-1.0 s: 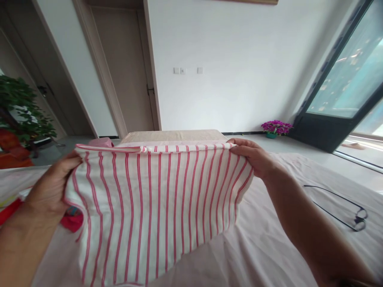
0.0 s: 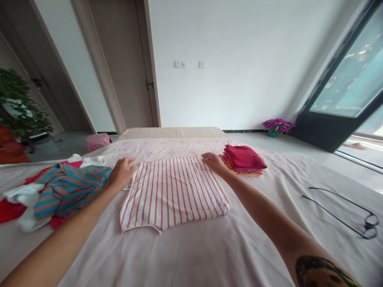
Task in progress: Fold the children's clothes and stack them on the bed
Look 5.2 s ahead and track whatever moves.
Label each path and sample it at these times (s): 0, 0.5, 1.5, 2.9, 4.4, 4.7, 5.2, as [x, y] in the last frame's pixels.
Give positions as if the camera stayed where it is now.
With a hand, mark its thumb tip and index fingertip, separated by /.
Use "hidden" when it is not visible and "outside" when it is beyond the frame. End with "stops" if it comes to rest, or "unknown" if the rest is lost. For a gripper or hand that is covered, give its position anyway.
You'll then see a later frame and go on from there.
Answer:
white top with red stripes: [174, 191] [173, 191] [172, 197] [173, 200] [172, 191] [173, 187] [171, 188]
left hand: [136, 163]/[134, 161] [124, 226]/[136, 226] [160, 176]/[157, 168] [117, 250]/[126, 231] [120, 206]/[128, 193] [169, 204]/[173, 190] [144, 191]/[147, 184]
right hand: [203, 159]/[202, 156] [223, 210]/[214, 211] [172, 177]/[174, 167] [221, 222]/[215, 214] [215, 182]/[213, 177] [182, 205]/[177, 188] [199, 178]/[195, 171]

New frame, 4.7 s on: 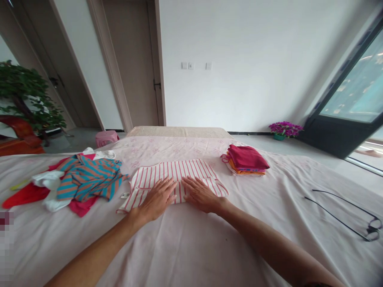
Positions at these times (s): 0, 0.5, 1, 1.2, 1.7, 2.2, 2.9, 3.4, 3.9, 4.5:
white top with red stripes: [178, 181] [175, 182] [172, 184] [172, 185] [173, 188] [173, 187] [174, 188] [178, 188] stops
left hand: [174, 196]/[178, 184] [151, 183]/[154, 177] [140, 169]/[142, 166] [137, 170]/[139, 168] [135, 180]/[140, 179] [137, 186]/[136, 188] [140, 188]/[142, 182] [169, 185]/[172, 177] [162, 180]/[163, 180] [161, 179]/[161, 182]
right hand: [186, 197]/[181, 182] [202, 174]/[199, 168] [197, 160]/[193, 158] [202, 162]/[197, 163] [208, 170]/[201, 171] [206, 177]/[205, 175] [204, 173]/[202, 172] [185, 180]/[187, 169] [203, 174]/[201, 175] [209, 174]/[205, 176]

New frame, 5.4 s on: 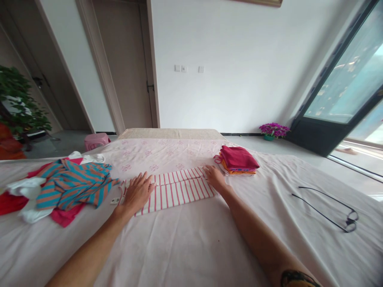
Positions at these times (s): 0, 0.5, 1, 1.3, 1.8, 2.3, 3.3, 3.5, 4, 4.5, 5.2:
white top with red stripes: [172, 190] [171, 190] [168, 189] [162, 192] [155, 194] [148, 194] [158, 196] [160, 195] [151, 193] [175, 190] [166, 190]
left hand: [154, 185]/[154, 177] [163, 196]/[164, 185] [161, 195]/[163, 185] [154, 191]/[161, 186] [147, 190]/[154, 188] [166, 193]/[167, 183] [159, 169]/[159, 168] [157, 172]/[157, 168] [172, 189]/[167, 178] [196, 181]/[196, 174] [165, 178]/[164, 183]

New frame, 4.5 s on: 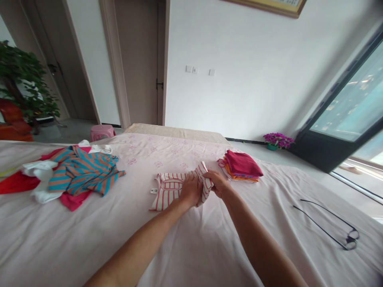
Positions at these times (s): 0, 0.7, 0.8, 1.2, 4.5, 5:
white top with red stripes: [180, 188] [170, 188] [169, 188] [165, 189] hidden [240, 158]
left hand: [201, 182]/[200, 176] [170, 176]/[169, 181] [168, 176]/[166, 180] [155, 178]/[155, 173] [155, 193]/[154, 181] [155, 193]/[156, 181]
right hand: [202, 176]/[201, 176] [175, 201]/[173, 190] [177, 208]/[173, 196] [175, 197]/[170, 194] unknown

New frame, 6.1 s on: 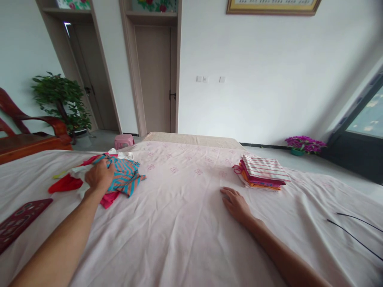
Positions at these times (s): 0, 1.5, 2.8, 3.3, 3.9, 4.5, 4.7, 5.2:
teal and orange striped T-shirt: [120, 174] [188, 187] [197, 177] [191, 177] [181, 170] [185, 179] [180, 206] [189, 124]
left hand: [116, 163]/[110, 165] [150, 172]/[148, 167] [157, 179]/[157, 174] [153, 168]/[156, 165] [155, 182]/[155, 178] [134, 173]/[133, 176] unknown

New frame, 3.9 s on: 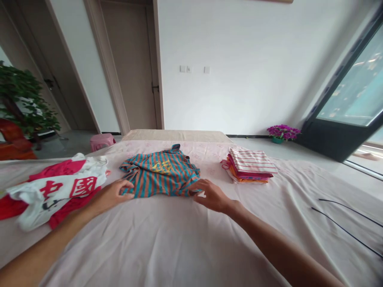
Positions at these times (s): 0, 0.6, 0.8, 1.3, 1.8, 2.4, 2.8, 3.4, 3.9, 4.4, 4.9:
teal and orange striped T-shirt: [162, 173] [161, 188] [155, 227] [164, 118] [169, 176] [160, 194] [161, 192] [162, 196] [162, 197] [161, 193] [159, 192]
left hand: [130, 192]/[131, 186] [89, 189]/[90, 192] unknown
right hand: [196, 196]/[191, 190] [224, 173]/[226, 178] [215, 177]/[215, 179] [235, 101]/[229, 102] [225, 200]/[218, 203] [212, 199]/[210, 203] [198, 198]/[194, 186] [206, 183]/[207, 180] [204, 188]/[202, 179] [205, 211]/[206, 210] [203, 232]/[201, 221]

